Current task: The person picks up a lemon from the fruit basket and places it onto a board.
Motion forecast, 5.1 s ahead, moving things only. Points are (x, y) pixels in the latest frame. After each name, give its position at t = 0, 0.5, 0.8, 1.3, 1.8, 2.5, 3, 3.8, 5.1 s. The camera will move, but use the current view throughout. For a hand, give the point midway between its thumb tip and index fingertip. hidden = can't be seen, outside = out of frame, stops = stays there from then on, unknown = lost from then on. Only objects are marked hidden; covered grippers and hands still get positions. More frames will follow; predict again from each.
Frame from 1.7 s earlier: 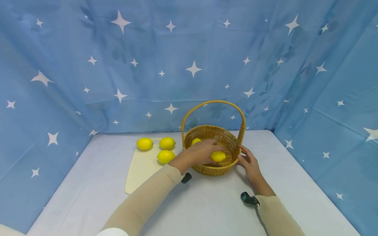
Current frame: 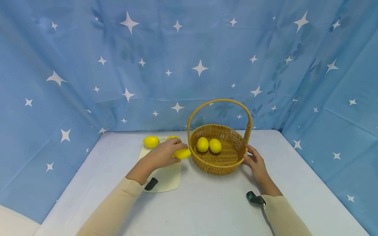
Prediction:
yellow lemon: (182, 153) (167, 152) (160, 151) (154, 153) stops
left hand: (187, 156) (171, 154) (165, 154) (157, 154) (155, 154) (154, 155) (153, 154) (154, 154) (157, 153)

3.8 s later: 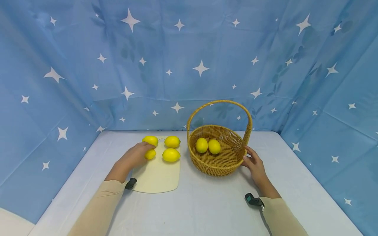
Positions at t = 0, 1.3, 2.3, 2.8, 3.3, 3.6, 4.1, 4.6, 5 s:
yellow lemon: (214, 147) (214, 147) (214, 147) (214, 147) (214, 147) (214, 147) (216, 149) (217, 151) (218, 154)
left hand: (153, 154) (156, 153) (191, 160) (211, 161) (221, 152) (226, 151) (229, 150) (226, 158) (224, 156)

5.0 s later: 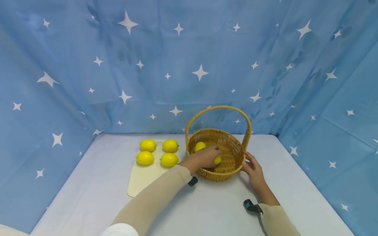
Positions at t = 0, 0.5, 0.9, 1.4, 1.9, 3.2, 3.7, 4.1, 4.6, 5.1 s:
yellow lemon: (217, 159) (216, 161) (217, 162) (218, 160) (216, 160) (204, 164) (194, 169) (186, 175) (179, 177) (171, 178)
left hand: (222, 161) (221, 160) (221, 162) (223, 161) (221, 162) (209, 166) (198, 173) (190, 178) (182, 181) (174, 181)

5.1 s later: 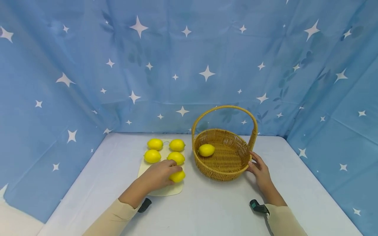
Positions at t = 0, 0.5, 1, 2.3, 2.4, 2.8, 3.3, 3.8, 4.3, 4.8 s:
left hand: (180, 179) (179, 181) (179, 180) (179, 180) (180, 179) (194, 174) (210, 163) (218, 154) (221, 151) (219, 152)

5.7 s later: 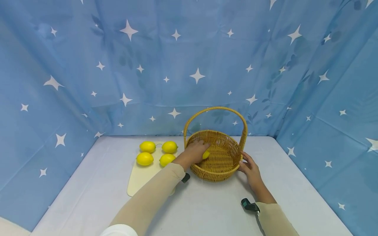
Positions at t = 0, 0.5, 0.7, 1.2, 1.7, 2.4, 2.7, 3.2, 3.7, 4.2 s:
yellow lemon: (205, 155) (207, 150) (207, 152) (205, 155) (201, 159) (184, 164) (177, 165) (165, 165) (156, 169) (149, 172)
left hand: (210, 150) (211, 147) (210, 148) (208, 153) (203, 157) (188, 165) (179, 165) (168, 168) (159, 171) (152, 173)

